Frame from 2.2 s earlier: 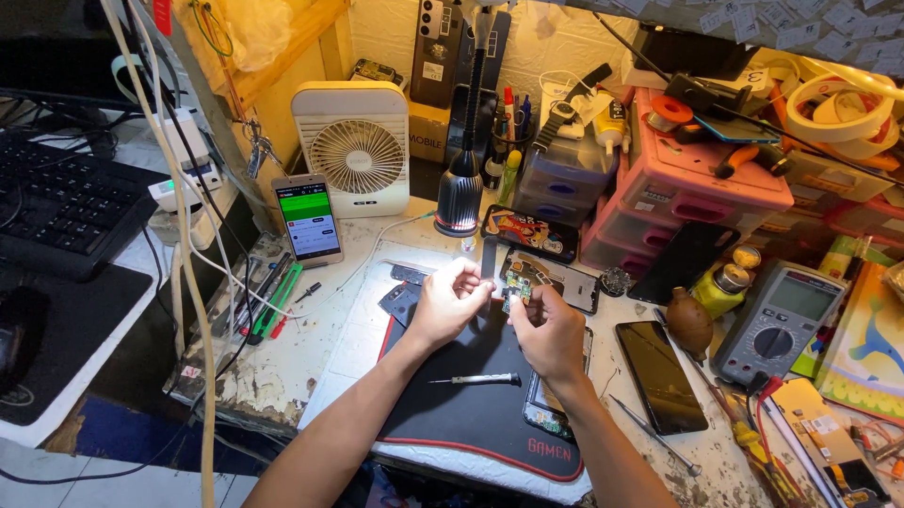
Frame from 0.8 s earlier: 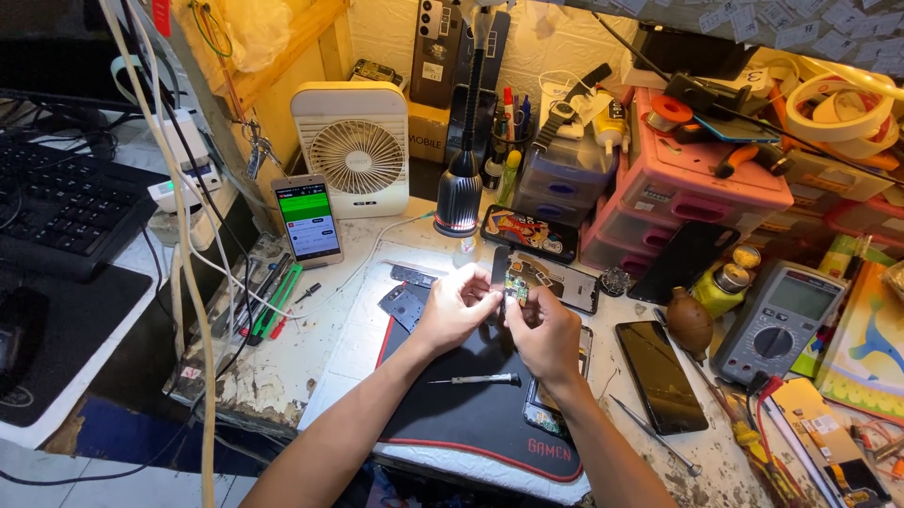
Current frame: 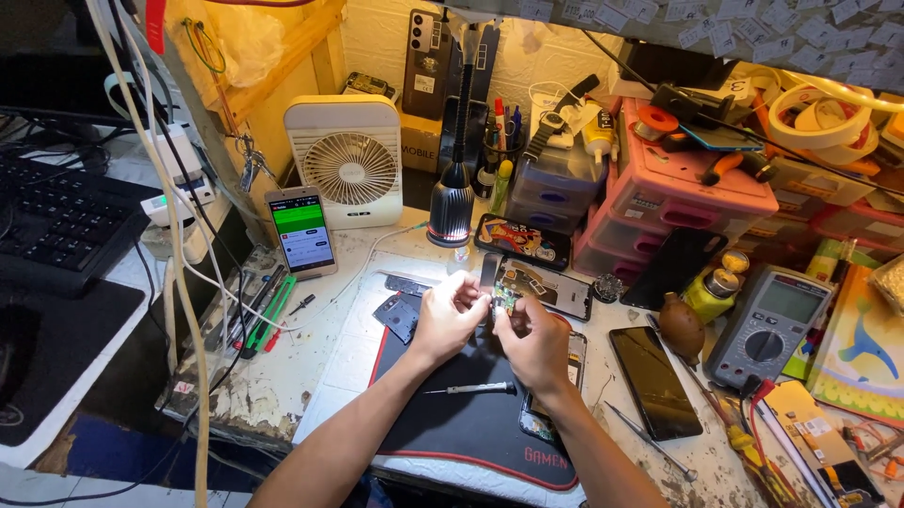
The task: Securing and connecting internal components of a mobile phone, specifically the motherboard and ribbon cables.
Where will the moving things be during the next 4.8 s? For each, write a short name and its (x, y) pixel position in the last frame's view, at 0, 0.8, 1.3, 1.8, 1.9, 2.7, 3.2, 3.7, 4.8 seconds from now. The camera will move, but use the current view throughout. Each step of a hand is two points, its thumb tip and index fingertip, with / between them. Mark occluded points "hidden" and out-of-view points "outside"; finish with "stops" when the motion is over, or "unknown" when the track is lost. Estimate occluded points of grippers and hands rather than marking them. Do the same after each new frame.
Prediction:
flat metal pry blade: (489, 277) (500, 285) (491, 282) (486, 289) (486, 291) (479, 291) (489, 305) stops
right hand: (503, 315)/(506, 322) (508, 309)/(509, 313) (505, 310)/(506, 316) (509, 308)/(508, 313) (509, 307)/(509, 312) (516, 312)/(509, 301) (514, 316)/(505, 295) stops

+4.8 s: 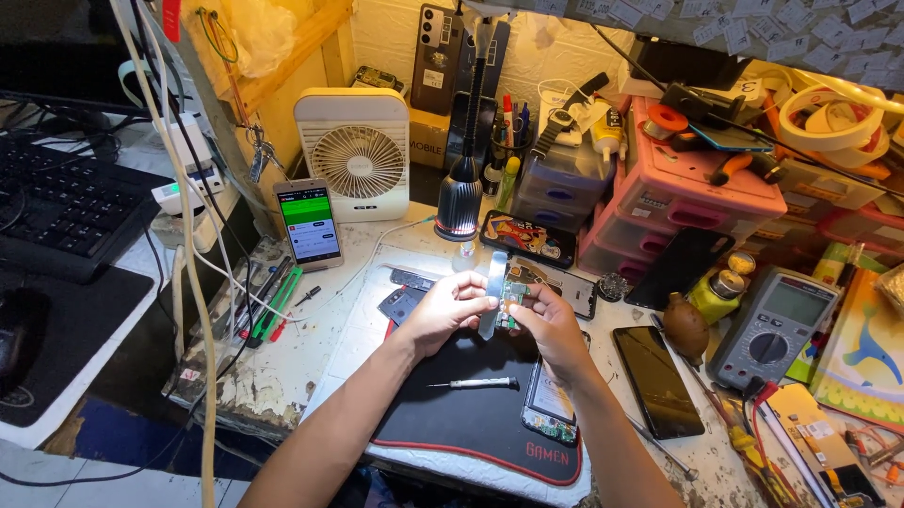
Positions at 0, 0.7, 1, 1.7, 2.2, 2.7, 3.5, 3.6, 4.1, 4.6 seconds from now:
small green phone motherboard: (513, 302) (512, 305) (510, 305) (509, 296) (521, 292) (516, 299) (517, 292) (534, 288) (519, 295) (513, 298)
flat metal pry blade: (492, 295) (492, 295) (492, 292) (492, 275) (494, 285) (496, 284) (483, 266) (466, 260) (495, 283) (495, 281)
left hand: (500, 304)/(496, 291) (501, 304)/(497, 291) (498, 304)/(495, 290) (487, 294)/(487, 286) (500, 294)/(494, 282) (501, 302)/(497, 289) (482, 288)/(478, 280) (471, 280)/(468, 272) (502, 296)/(497, 282) (494, 296)/(493, 283)
right hand: (510, 308)/(508, 293) (509, 309)/(507, 293) (507, 311)/(507, 296) (508, 310)/(513, 296) (519, 301)/(522, 286) (512, 306)/(514, 289) (517, 303)/(525, 288) (528, 297)/(534, 285) (514, 300)/(516, 286) (513, 302)/(518, 287)

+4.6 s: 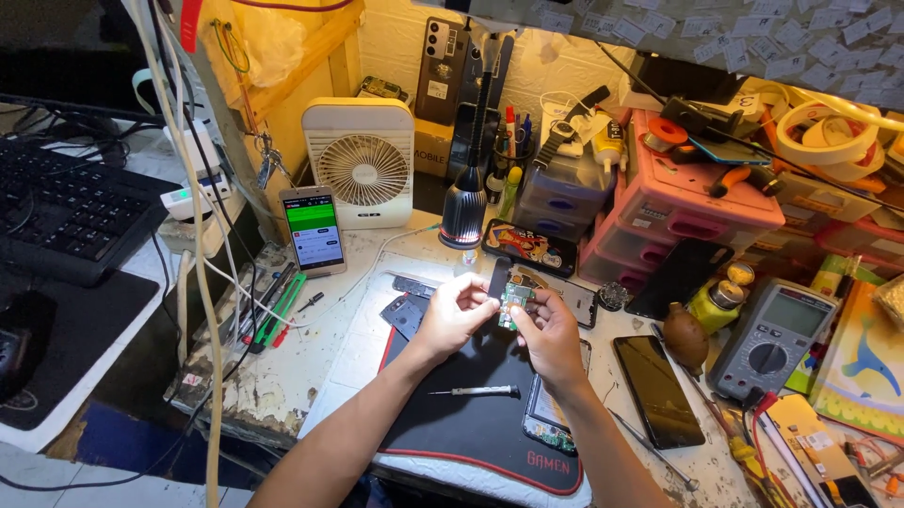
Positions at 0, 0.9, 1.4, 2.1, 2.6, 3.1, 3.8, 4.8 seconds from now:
small green phone motherboard: (514, 305) (512, 310) (511, 305) (517, 305) (518, 306) (520, 310) (536, 300) (508, 323)
flat metal pry blade: (496, 288) (483, 324) (475, 325) (479, 327) (477, 336) (495, 295) (500, 292) (474, 317)
left hand: (495, 302)/(493, 290) (488, 295)/(495, 308) (502, 309)/(499, 308) (500, 309)/(500, 309) (500, 310)/(502, 308) (495, 303)/(496, 292) (490, 305)/(500, 287) (493, 330)/(494, 332)
right hand: (514, 309)/(519, 294) (516, 321)/(514, 318) (529, 309)/(527, 289) (510, 313)/(513, 304) (509, 314)/(513, 304) (516, 313)/(520, 309) (527, 303)/(532, 301) (513, 327)/(518, 318)

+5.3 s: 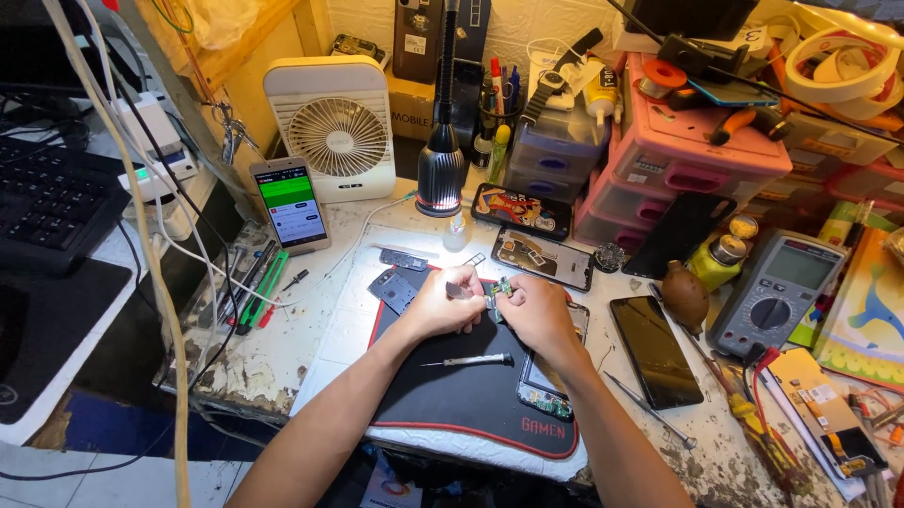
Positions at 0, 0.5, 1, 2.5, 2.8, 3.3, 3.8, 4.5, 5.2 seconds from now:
small green phone motherboard: (499, 295) (515, 289) (502, 296) (524, 274) (522, 287) (512, 289) (511, 284) (503, 279) (503, 284)
flat metal pry blade: (460, 292) (451, 291) (452, 292) (446, 305) (364, 238) (332, 282) (351, 282) stops
curved metal tweezers: (404, 248) (404, 248) (404, 248) (404, 248) (407, 250) (413, 253) (418, 256) (489, 273) (487, 275)
left hand: (482, 306)/(481, 309) (478, 303)/(477, 306) (483, 302)/(483, 305) (473, 301)/(489, 264) (382, 247)/(388, 222) (398, 254)/(400, 252) (415, 248)/(424, 246) (484, 280)/(490, 269) (478, 283)/(483, 269)
right hand: (503, 300)/(508, 291) (517, 293)/(519, 285) (506, 300)/(509, 292) (523, 286)/(527, 279) (523, 286)/(529, 278) (511, 295)/(519, 283) (512, 292)/(516, 281) (503, 286)/(508, 279) (505, 287)/(508, 280)

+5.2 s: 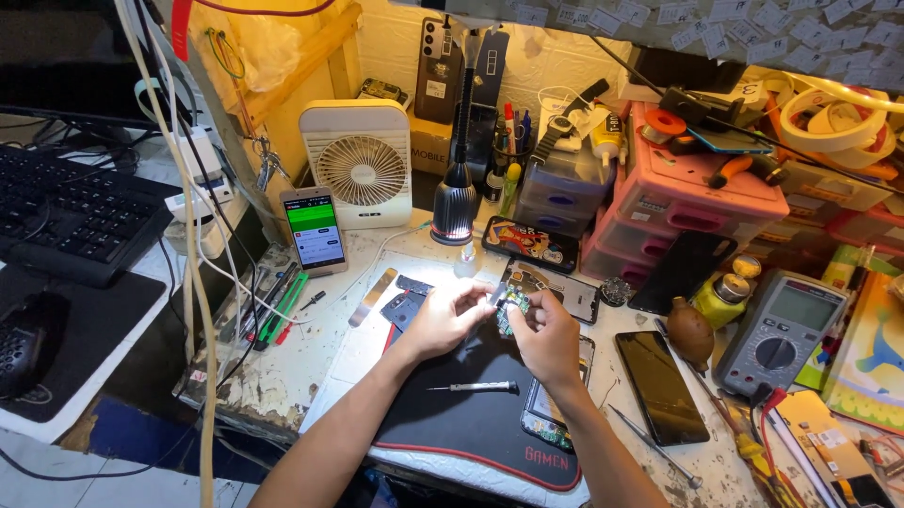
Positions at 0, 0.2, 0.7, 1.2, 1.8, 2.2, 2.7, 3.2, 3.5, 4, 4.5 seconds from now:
curved metal tweezers: (496, 299) (496, 303) (490, 303) (480, 319) (473, 327) (480, 322) (479, 317) (477, 314) stops
right hand: (513, 311)/(516, 305) (511, 309)/(512, 304) (508, 309)/(511, 304) (520, 315)/(513, 304) (521, 316)/(510, 291) (495, 322)/(495, 305) (498, 317)/(502, 302) (497, 315)/(502, 300) (496, 311)/(502, 296) (497, 316)/(501, 303) (498, 315)/(507, 310)

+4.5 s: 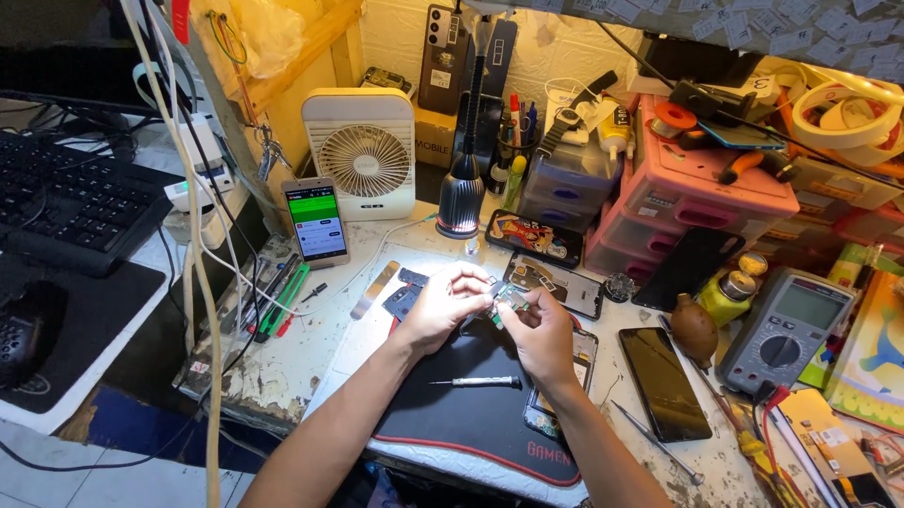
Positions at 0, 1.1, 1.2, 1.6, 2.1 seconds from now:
curved metal tweezers: (479, 303) (460, 287) (472, 304) (479, 300) (481, 300)
left hand: (495, 301)/(489, 279) (470, 280)/(459, 244) (485, 287)/(481, 261) (492, 297)/(495, 289) (488, 291)/(491, 290)

